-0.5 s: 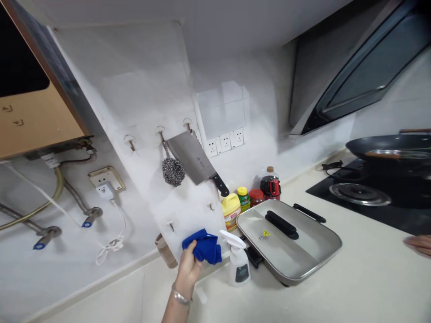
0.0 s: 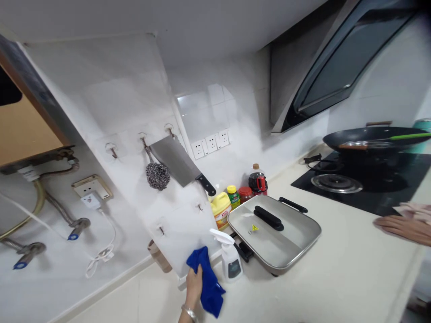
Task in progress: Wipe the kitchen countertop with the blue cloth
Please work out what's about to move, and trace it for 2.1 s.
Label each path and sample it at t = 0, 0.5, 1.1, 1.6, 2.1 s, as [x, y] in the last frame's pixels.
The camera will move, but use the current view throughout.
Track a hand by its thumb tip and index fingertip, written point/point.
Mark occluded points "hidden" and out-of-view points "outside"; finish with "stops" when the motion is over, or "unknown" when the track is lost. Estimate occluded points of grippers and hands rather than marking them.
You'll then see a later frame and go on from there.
blue cloth: [208, 282] [211, 272] outside outside outside
left hand: [200, 261]/[203, 267] [209, 262]/[206, 264] [190, 315]/[196, 317] outside unknown

